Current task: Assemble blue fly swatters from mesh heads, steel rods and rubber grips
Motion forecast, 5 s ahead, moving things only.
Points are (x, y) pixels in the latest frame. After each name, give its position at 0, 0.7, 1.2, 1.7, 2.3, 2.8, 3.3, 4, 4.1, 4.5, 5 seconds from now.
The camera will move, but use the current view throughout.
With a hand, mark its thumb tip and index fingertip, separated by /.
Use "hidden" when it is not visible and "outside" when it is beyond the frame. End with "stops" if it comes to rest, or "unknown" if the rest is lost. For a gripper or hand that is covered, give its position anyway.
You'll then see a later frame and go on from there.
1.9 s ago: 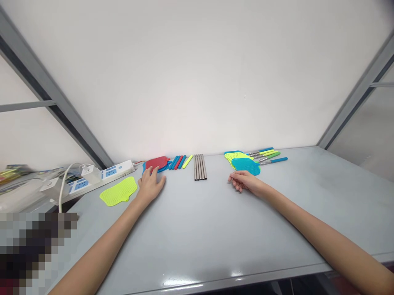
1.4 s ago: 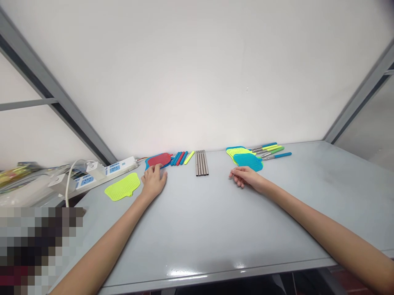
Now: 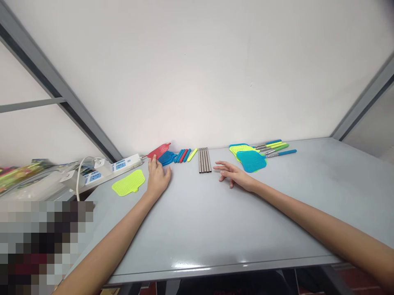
red mesh swatter head: (159, 151) (187, 157) (181, 158) (175, 157) (161, 157) stops
steel rod: (209, 160) (212, 158) (217, 163) (218, 164) (214, 162) (215, 158) stops
neon yellow rubber grip: (192, 155) (192, 155) (192, 155) (192, 155) (192, 155) (192, 155) (191, 153) (189, 145) (189, 145) (192, 152) (189, 157)
left hand: (169, 168)/(163, 161) (178, 171)/(182, 166) (174, 168)/(177, 165) (172, 166)/(173, 165) (161, 166)/(161, 165) (161, 166)/(160, 163) (191, 160)/(191, 157) (187, 153)/(188, 150) (185, 154)/(189, 150) (190, 158)/(192, 154) (189, 160)/(188, 160)
right hand: (221, 172)/(215, 162) (218, 171)/(213, 165) (223, 167)/(221, 165) (225, 168)/(224, 168) (226, 165)/(223, 165) (227, 164)/(223, 163) (227, 164)/(224, 163) stops

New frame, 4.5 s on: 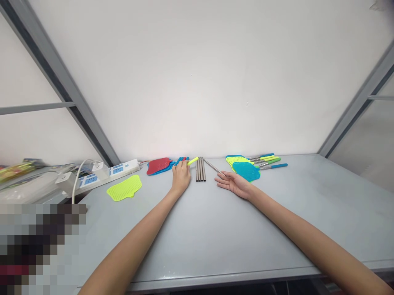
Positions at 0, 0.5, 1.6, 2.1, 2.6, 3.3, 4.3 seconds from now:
steel rod: (214, 168) (213, 168) (221, 176) (232, 189) (232, 192) (231, 193) (230, 196)
neon yellow rubber grip: (193, 161) (189, 164) (189, 169) stops
blue rubber grip: (187, 159) (187, 159) (187, 159) (187, 159) (186, 163) (189, 157) (198, 181)
left hand: (189, 166)/(190, 162) (188, 168)/(186, 168) (187, 169)/(186, 170) (188, 167)/(187, 168) (185, 167)/(188, 171) (192, 165)/(195, 161) (191, 176)/(193, 172)
right hand: (224, 174)/(223, 171) (224, 173)/(224, 172) (233, 188)/(232, 181) (253, 198)/(246, 194) (252, 198)/(245, 197) stops

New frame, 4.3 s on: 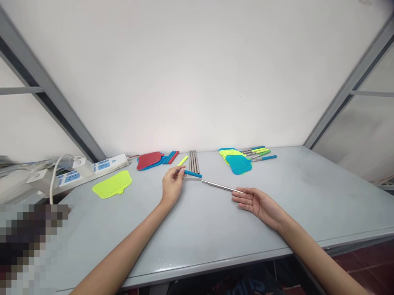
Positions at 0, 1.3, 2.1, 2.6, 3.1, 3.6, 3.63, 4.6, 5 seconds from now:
steel rod: (223, 188) (226, 192) (225, 192) (225, 193) (222, 195) (226, 189) (225, 189) (243, 208) (239, 205)
blue rubber grip: (193, 174) (192, 180) (201, 186) (210, 192) (214, 197) (211, 192) (211, 192) (225, 206) (223, 205)
left hand: (184, 169)/(186, 166) (184, 172)/(187, 174) (198, 184)/(201, 185) (206, 192)/(208, 194) (204, 201)/(218, 196) (204, 195)/(214, 192) (205, 195)/(213, 191) (215, 210)/(229, 205) (218, 209)/(228, 204)
right hand: (246, 190)/(238, 189) (244, 192)/(236, 193) (244, 192)/(237, 193) (244, 191)/(236, 192) (241, 194)/(233, 191) (247, 189)/(248, 179) (249, 189)/(249, 179) (251, 187)/(242, 185) (245, 187)/(237, 187)

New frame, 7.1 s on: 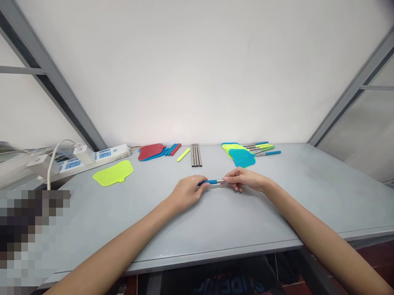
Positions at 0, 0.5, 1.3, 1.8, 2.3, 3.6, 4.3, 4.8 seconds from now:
steel rod: (220, 181) (218, 185) (219, 182) (220, 181) (219, 183) (224, 192) (223, 190) (221, 190)
blue rubber grip: (207, 183) (206, 184) (207, 182) (204, 181) (199, 182) (213, 194) (213, 191) (213, 190)
left hand: (208, 184)/(208, 186) (205, 187)/(204, 187) (208, 183)/(208, 183) (201, 170)/(205, 170) (196, 165)/(206, 177) (198, 201)/(207, 200) (214, 195)/(213, 195) (215, 193)/(213, 193)
right hand: (225, 180)/(222, 186) (222, 182)/(220, 190) (222, 180)/(220, 188) (223, 178)/(221, 187) (222, 181)/(224, 191) (222, 190)/(226, 201) (222, 191)/(225, 199) (220, 187)/(223, 198)

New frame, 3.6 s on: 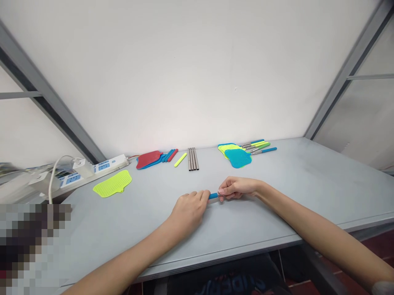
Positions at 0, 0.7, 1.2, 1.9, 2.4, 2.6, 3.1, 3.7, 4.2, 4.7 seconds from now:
blue rubber grip: (211, 197) (209, 194) (209, 193) (207, 189) (208, 189) (207, 190) (208, 190) (208, 191) (209, 192) (210, 194)
left hand: (195, 205)/(205, 203) (211, 199)/(210, 198) (212, 196)/(210, 196) stops
right hand: (218, 193)/(223, 203) (218, 194)/(222, 201) (216, 190)/(220, 200) (216, 187)/(216, 197) (215, 188)/(215, 199) (215, 189)/(215, 200) (217, 190)/(215, 200) (217, 190)/(215, 200) (216, 191)/(218, 201) (215, 193)/(218, 205)

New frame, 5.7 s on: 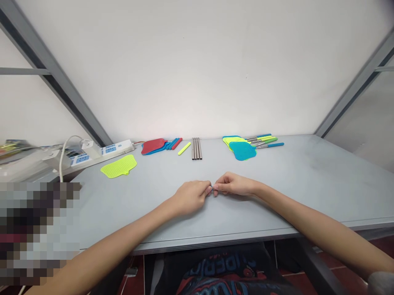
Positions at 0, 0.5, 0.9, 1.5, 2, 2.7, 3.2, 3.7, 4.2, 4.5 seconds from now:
steel rod: (214, 188) (213, 182) (214, 175) (216, 179) (220, 185) (220, 182) (220, 179) (218, 186) stops
blue rubber grip: (210, 185) (209, 182) (201, 172) (204, 176) (210, 183) (211, 181) (211, 177) (212, 186) (210, 187) (213, 185)
left hand: (209, 188)/(208, 196) (213, 187)/(209, 192) (201, 174)/(198, 177) (205, 179)/(202, 178) (208, 186)/(209, 183) (210, 182)/(210, 180) (209, 180)/(208, 181) (208, 187)/(204, 194) (209, 183)/(205, 194) (212, 183)/(205, 193)
right hand: (213, 187)/(215, 198) (215, 183)/(217, 193) (217, 176)/(213, 183) (218, 181)/(220, 189) (219, 186)/(226, 191) (220, 182)/(225, 191) (219, 179)/(222, 190) (215, 188)/(221, 198) (214, 188)/(217, 198) (215, 186)/(218, 196)

